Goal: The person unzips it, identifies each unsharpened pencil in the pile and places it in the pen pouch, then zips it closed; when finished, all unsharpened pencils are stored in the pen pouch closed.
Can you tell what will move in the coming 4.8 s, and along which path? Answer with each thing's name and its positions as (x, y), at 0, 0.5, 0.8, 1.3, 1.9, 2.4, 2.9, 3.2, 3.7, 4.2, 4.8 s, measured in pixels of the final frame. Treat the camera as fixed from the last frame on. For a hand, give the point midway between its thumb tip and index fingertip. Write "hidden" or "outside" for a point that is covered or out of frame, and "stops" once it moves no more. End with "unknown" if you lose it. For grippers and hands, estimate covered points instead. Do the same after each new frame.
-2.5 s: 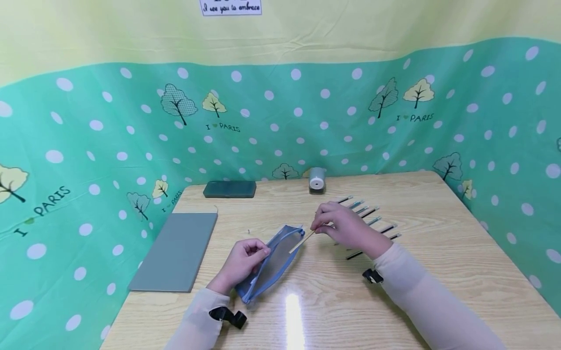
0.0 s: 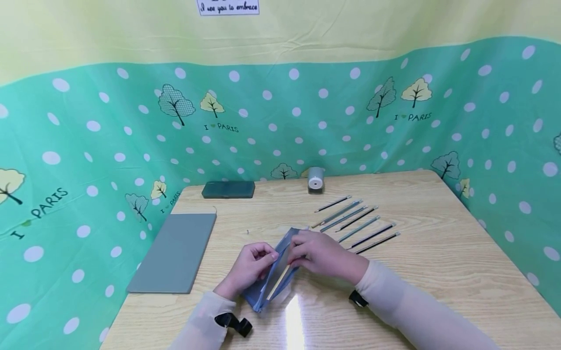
right hand: (285, 268) (286, 266) (289, 261) (290, 259) (297, 247) (308, 232) (318, 220) (324, 215) (333, 210) (339, 206) (338, 203)

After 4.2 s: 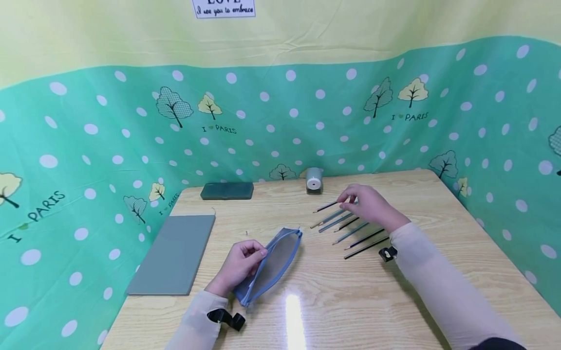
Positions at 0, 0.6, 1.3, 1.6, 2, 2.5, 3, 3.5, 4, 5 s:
yellow unsharpened pencil: (329, 218) (329, 218) (329, 218) (329, 218) (329, 218) (329, 218) (327, 214) (327, 214) (327, 214) (324, 207)

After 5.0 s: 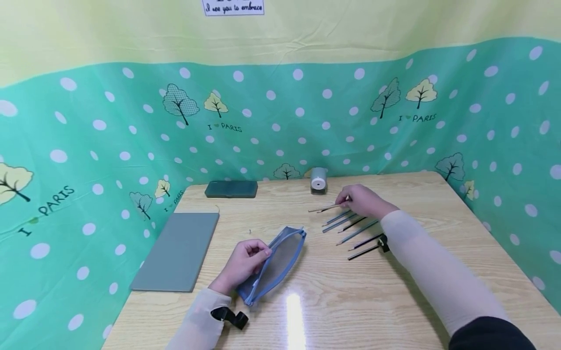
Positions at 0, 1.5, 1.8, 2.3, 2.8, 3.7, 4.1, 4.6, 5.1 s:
yellow unsharpened pencil: (330, 207) (318, 226) (313, 233) (304, 246) (295, 255) (284, 275) (284, 277) (279, 279) (276, 279)
right hand: (336, 206) (325, 222) (320, 228) (310, 240) (301, 248) (289, 266) (288, 266) stops

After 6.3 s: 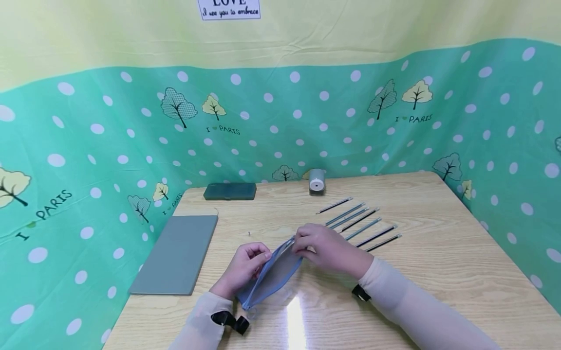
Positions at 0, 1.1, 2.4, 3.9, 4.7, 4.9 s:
right hand: (292, 257) (311, 230) (337, 209) (349, 218) stops

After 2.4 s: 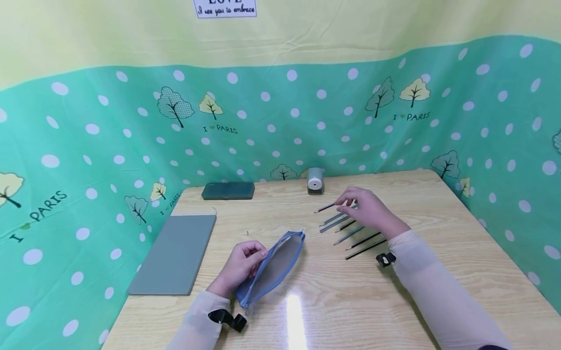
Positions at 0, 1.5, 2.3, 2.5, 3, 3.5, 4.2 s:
right hand: (335, 208) (348, 216) (347, 218) (347, 217) (349, 214) (351, 214) (346, 216)

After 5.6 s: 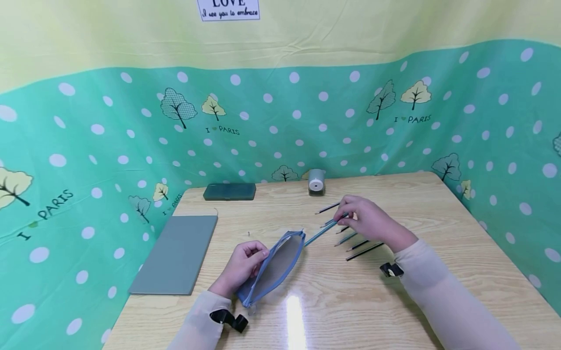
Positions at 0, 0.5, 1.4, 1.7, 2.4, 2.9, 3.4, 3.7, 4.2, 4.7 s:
teal unsharpened pencil: (326, 228) (316, 239) (301, 259) (296, 269) (290, 282) (289, 284) (280, 289) (279, 286) (278, 270) hidden
left hand: (264, 257) (265, 257) (269, 258) (271, 258) (274, 260) stops
right hand: (334, 224) (326, 232) (311, 246) (305, 255) (298, 265) (296, 267) (291, 270) (291, 268) (292, 267) (294, 264)

